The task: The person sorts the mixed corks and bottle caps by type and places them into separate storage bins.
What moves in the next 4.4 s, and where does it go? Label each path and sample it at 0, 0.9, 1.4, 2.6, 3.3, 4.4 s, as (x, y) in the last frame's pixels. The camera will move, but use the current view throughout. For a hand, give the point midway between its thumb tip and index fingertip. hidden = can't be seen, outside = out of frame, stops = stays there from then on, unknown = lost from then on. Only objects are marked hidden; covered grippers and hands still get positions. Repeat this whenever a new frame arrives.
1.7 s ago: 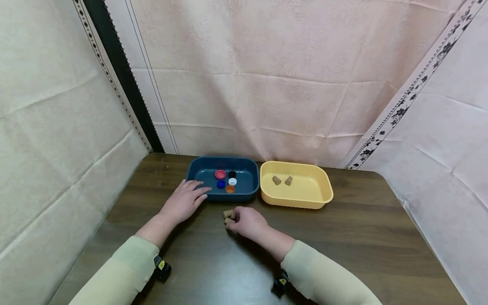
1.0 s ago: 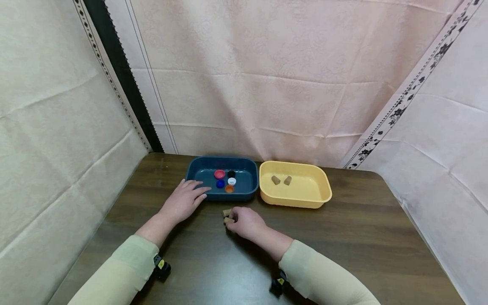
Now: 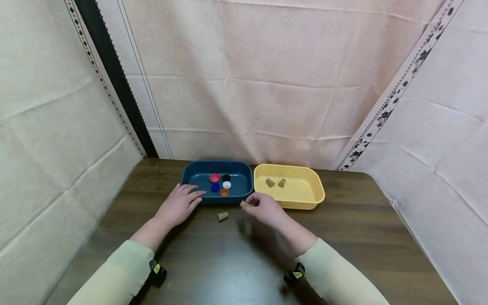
tan cork: (244, 204) (285, 178) (291, 178) (291, 182) stops
right hand: (242, 206) (284, 182) (289, 180) (291, 185) (295, 181) (276, 196)

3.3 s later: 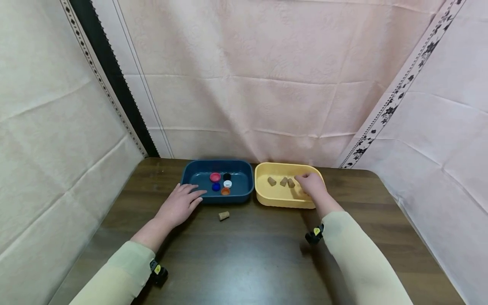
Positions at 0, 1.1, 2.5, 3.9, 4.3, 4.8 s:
right hand: (296, 180) (277, 196) (236, 209) (221, 216) (222, 216) (226, 213)

